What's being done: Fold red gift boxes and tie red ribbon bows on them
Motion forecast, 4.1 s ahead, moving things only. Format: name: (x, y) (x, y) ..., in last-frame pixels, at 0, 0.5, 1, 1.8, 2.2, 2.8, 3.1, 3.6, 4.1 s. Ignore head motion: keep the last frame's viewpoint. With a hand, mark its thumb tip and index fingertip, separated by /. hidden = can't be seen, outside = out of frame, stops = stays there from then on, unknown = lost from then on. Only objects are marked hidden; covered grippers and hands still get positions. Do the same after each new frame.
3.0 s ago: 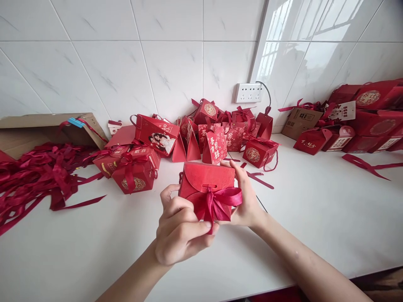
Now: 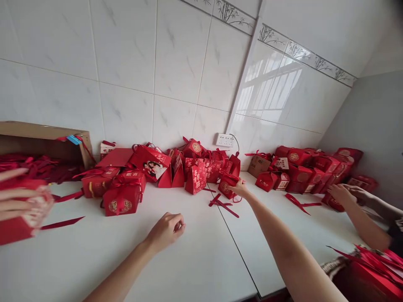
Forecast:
red gift box with round gold emblem and bow: (228, 185) (192, 207) (187, 220) (191, 218) (188, 222) stops
left hand: (184, 224)/(181, 230) (181, 210)/(176, 201) (180, 207)/(179, 198) (182, 209)/(182, 202) (178, 203)/(180, 203) (177, 199)/(164, 211) (179, 204)/(170, 214) (177, 205)/(170, 213) (185, 210)/(188, 211)
right hand: (227, 184)/(236, 177) (185, 217)/(207, 191) (204, 189)/(196, 194) (205, 203)/(215, 214) (208, 218)/(210, 230) (207, 189)/(205, 205) (198, 200)/(204, 211) (208, 205)/(210, 228) (201, 227)/(202, 245)

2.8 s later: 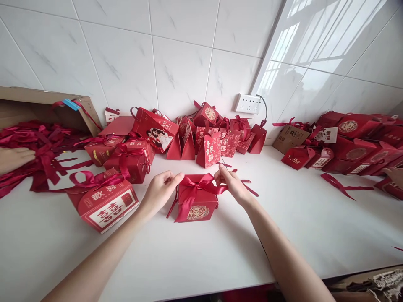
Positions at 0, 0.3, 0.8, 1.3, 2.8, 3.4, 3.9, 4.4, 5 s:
red gift box with round gold emblem and bow: (196, 200) (196, 200) (196, 200) (194, 202) (197, 209) (198, 209) (194, 211) (191, 211) (193, 209)
left hand: (182, 173)/(166, 185) (184, 179)/(173, 189) (181, 180)/(173, 188) (191, 186)/(194, 187) (196, 192)/(197, 195) (197, 193)/(198, 195) (199, 195)/(197, 196) (197, 197)/(197, 198) (200, 200)/(199, 199)
right hand: (219, 163)/(216, 181) (207, 176)/(215, 188) (219, 183)/(221, 208) (209, 209)/(210, 228) (211, 183)/(223, 200) (219, 217)/(227, 224) (217, 221)/(222, 228) (222, 229)/(233, 229) (190, 229)/(178, 232)

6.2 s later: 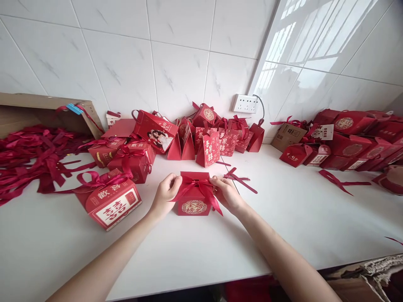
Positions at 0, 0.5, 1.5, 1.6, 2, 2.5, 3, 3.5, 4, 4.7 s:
red gift box with round gold emblem and bow: (194, 195) (194, 195) (210, 171) (221, 165) (256, 206) (337, 289) outside outside outside outside
left hand: (183, 177)/(176, 187) (183, 175)/(180, 182) (171, 171)/(167, 178) (175, 174)/(170, 180) (191, 192)/(186, 195) (344, 257)/(301, 198) (353, 215)/(332, 215) (306, 191)/(295, 193) outside/(396, 241) (330, 228)/(314, 235)
right hand: (209, 177)/(216, 188) (204, 209)/(206, 169) (211, 187)/(225, 159) (234, 167)/(230, 159) (275, 217)/(270, 197) outside unknown

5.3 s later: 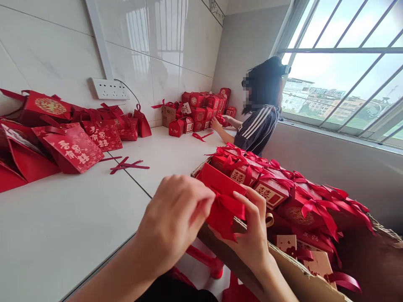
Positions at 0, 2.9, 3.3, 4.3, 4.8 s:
red gift box with white double-happiness panel: hidden outside outside (35, 210) (36, 210)
left hand: (205, 199)/(213, 201) (89, 223)/(93, 219) (90, 226)/(97, 222) outside outside

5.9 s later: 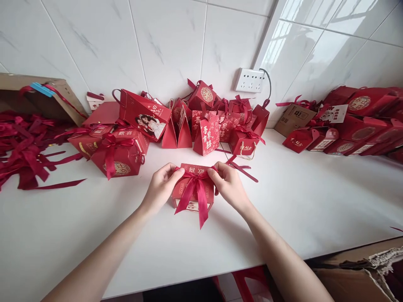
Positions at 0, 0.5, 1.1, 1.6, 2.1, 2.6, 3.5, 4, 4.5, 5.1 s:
red gift box with white double-happiness panel: (195, 189) (196, 189) (196, 188) (191, 174) (190, 177) (192, 176) (196, 171) (203, 166) (305, 238) hidden
left hand: (186, 168)/(178, 178) (182, 173)/(173, 185) (179, 171)/(173, 181) (191, 199)/(191, 212) (188, 207)/(188, 221) (186, 199)/(187, 208) (185, 202)/(190, 216) (154, 168)/(153, 173) (188, 187)/(190, 186) outside
right hand: (208, 169)/(215, 179) (210, 169)/(216, 178) (211, 179)/(214, 162) (194, 196)/(210, 157) (194, 202)/(213, 162) (196, 199)/(214, 162) (198, 194)/(220, 161) (226, 155)/(202, 164) (346, 243)/(277, 227) unknown

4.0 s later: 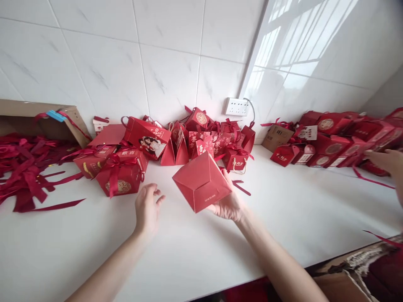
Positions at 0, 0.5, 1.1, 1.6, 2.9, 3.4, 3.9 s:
red gift box with white double-happiness panel: (201, 182) (289, 242) hidden outside hidden hidden hidden
red gift box with gold emblem and cord handle: hidden hidden hidden hidden (67, 217) (107, 210) (188, 201)
left hand: (158, 185)/(155, 190) (189, 202)/(191, 201) outside (273, 274)/(283, 280) unknown
right hand: (221, 172)/(201, 180) (323, 244)/(268, 234) unknown

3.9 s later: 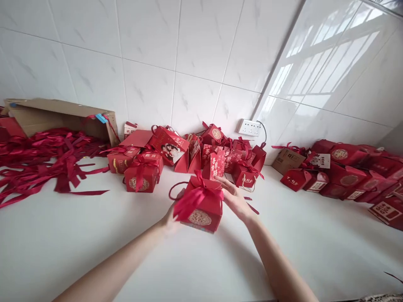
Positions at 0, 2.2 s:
left hand: (191, 194)/(203, 194) (198, 199)/(194, 178)
right hand: (221, 189)/(214, 179) (230, 206)/(223, 214)

